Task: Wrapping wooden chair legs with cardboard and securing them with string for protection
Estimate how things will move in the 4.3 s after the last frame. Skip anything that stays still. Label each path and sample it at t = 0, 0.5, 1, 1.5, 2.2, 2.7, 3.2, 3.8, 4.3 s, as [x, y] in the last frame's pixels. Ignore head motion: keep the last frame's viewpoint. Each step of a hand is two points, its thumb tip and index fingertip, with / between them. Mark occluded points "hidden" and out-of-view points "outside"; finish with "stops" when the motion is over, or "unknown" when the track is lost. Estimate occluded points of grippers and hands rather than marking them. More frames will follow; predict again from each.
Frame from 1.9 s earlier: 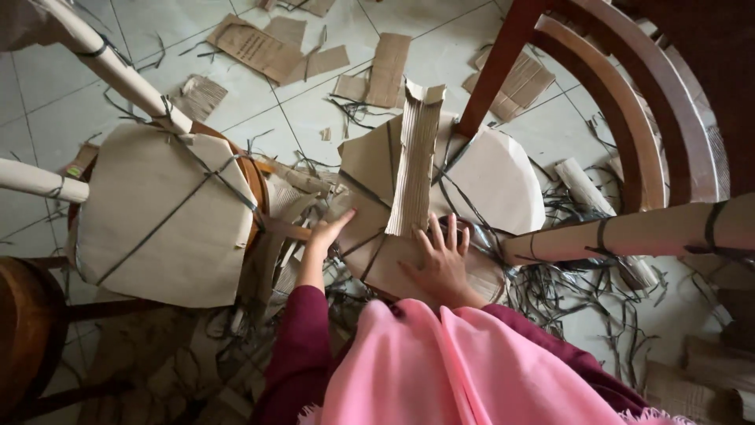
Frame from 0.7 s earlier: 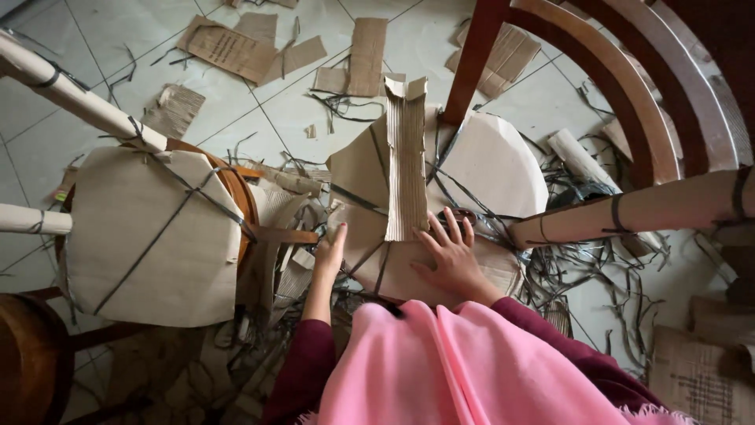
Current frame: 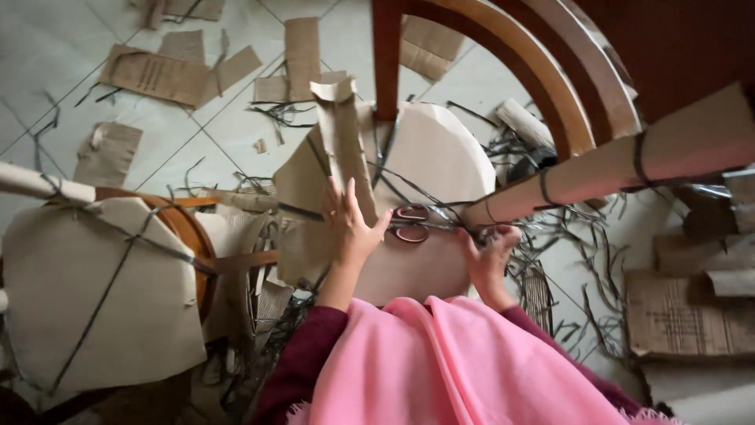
wooden chair with carved flower backrest: [431, 183] [427, 153] [418, 123] [403, 136] [400, 144] [427, 140] [441, 143] [442, 126] [432, 101]
long corrugated cardboard strip: [344, 151] [345, 132] [342, 112] [322, 126] [314, 170] [367, 192] [394, 197] [383, 187] [401, 247]
left hand: [389, 216]/[348, 178] [389, 203]/[345, 175] [382, 188]/[347, 172] [306, 200]/[284, 192] [310, 200]/[320, 214] [371, 229]/[367, 243] [348, 217]/[336, 227] [362, 45]/[348, 55] [363, 51]/[351, 62]
right hand: [463, 232]/[500, 227] [472, 170]/[487, 167] [455, 155]/[485, 139] [341, 247]/[344, 196] [373, 272]/[341, 238] [457, 277]/[420, 252] [477, 288]/[443, 255] [401, 230]/[421, 192] [466, 225]/[490, 214]

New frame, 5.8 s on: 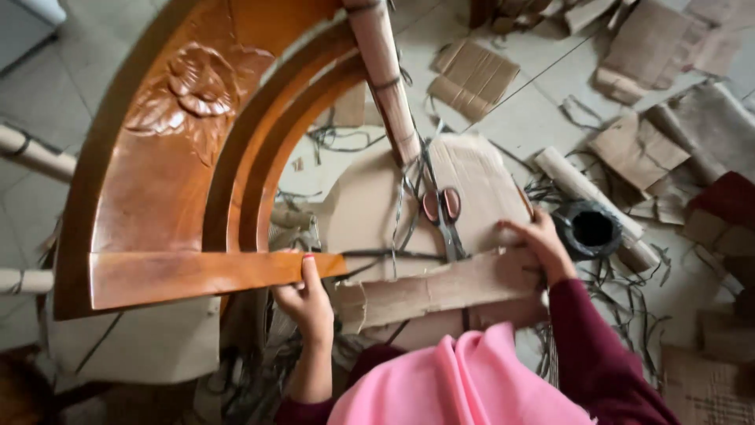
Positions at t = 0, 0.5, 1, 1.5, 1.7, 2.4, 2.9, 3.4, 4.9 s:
long corrugated cardboard strip: [436, 289] [436, 289] [408, 285] [371, 250] [335, 274] [347, 255] [232, 300] [225, 268] [241, 282]
left hand: [311, 254]/[297, 251] [349, 270]/[298, 271] [382, 303]/[351, 282] [387, 275]/[347, 243] [384, 257]/[379, 242] [250, 385]/[275, 281] [221, 307]/[202, 325] [252, 280]/[155, 321] [361, 298]/[364, 282]
right hand: [488, 223]/[508, 213] [462, 215]/[475, 186] [445, 252]/[445, 249] [441, 239]/[441, 229] [402, 303]/[397, 253] [319, 296]/[315, 275] [309, 279]/[314, 214] [280, 287]/[286, 225] [399, 281]/[394, 269]

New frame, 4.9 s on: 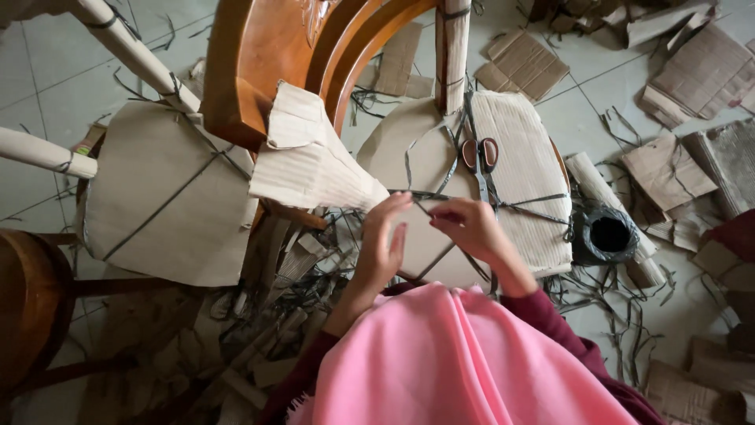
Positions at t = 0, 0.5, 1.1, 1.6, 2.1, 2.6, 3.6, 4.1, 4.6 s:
piece of black plastic string: [425, 210] [420, 248] [415, 209] [440, 81] [354, 97] [366, 74] [321, 106] [335, 132] [282, 215]
left hand: [403, 223]/[410, 207] [416, 218]/[424, 219] [384, 229]/[392, 226] [295, 243]/[295, 241] [262, 206]/[241, 201] [266, 210]/[245, 203] [249, 174]/[242, 140] [256, 228]/[271, 242] [287, 256]/[292, 264]
right hand: [433, 224]/[430, 213] [428, 209]/[416, 193] [444, 197]/[443, 196] [482, 116]/[484, 113] [400, 106]/[398, 102] [429, 104]/[428, 100] [350, 82]/[348, 87] [362, 134]/[352, 117] [311, 182]/[344, 151]

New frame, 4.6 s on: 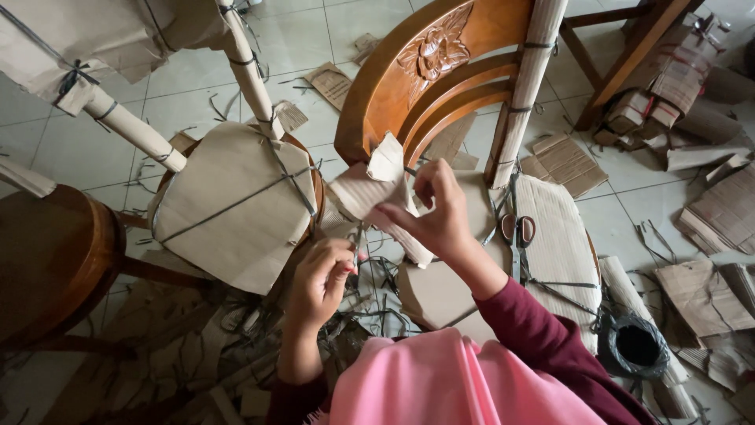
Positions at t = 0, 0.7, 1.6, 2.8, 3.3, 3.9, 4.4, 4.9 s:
piece of black plastic string: [363, 224] [351, 218] [396, 190] [415, 225] [385, 193] [397, 203] [394, 206] [388, 206]
left hand: [352, 262]/[350, 272] [331, 269]/[333, 282] [396, 204]/[404, 194] [409, 198]/[409, 196] [390, 192]/[381, 183] [394, 214]/[387, 206] [384, 236]/[378, 240] [324, 261]/[343, 273]
right hand: [384, 207]/[418, 189] [359, 183]/[393, 197] [420, 190]/[400, 185] [419, 208]/[416, 199] [415, 201]/[401, 208] [404, 202]/[396, 205] [402, 201]/[397, 206] [406, 185]/[399, 192]

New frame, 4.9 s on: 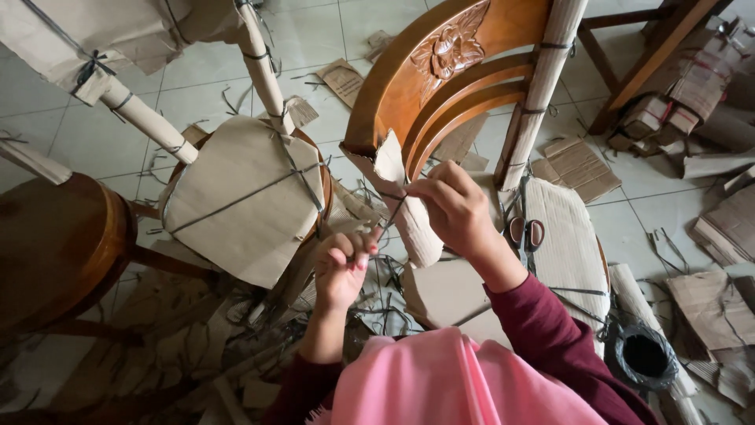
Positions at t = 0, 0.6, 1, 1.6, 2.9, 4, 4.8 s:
piece of black plastic string: [398, 203] [402, 187] [406, 181] [426, 191] [414, 188] [403, 192] [405, 192]
left hand: [332, 256]/[350, 269] [355, 259]/[363, 262] [393, 199]/[404, 197] [408, 185]/[405, 178] [400, 198]/[411, 183] [399, 199]/[405, 191] [405, 203]/[403, 187]
right hand: [417, 182]/[410, 189] [415, 153]/[411, 158] [413, 155]/[411, 157] [423, 203]/[422, 212] [445, 186]/[423, 171] [407, 195]/[403, 196] [411, 201]/[406, 197]

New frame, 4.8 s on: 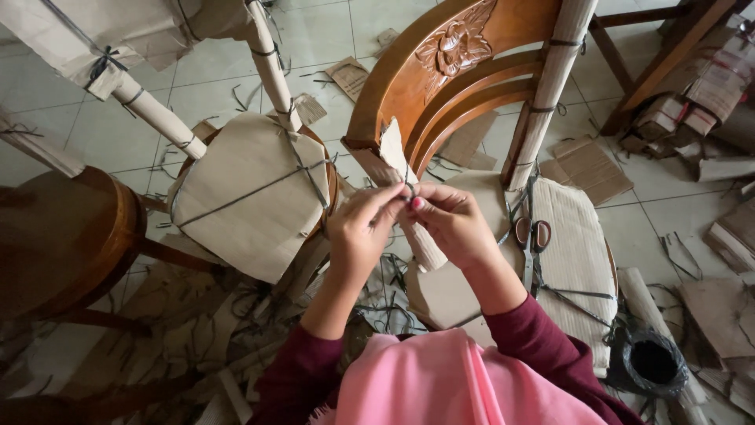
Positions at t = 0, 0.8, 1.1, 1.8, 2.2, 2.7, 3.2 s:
piece of black plastic string: [408, 191] [402, 186] [401, 191] [366, 201] stops
left hand: [406, 202]/[405, 186] [355, 186]/[358, 188] [364, 204]/[362, 199] [457, 303]/[466, 273] [457, 319]/[459, 280] [454, 318]/[458, 280] [445, 323]/[455, 287]
right hand: [413, 200]/[408, 196] [449, 169]/[441, 176] [433, 176]/[427, 171] [487, 310]/[485, 299] [488, 266]/[489, 245] [520, 288]/[528, 279] [499, 296]/[491, 293]

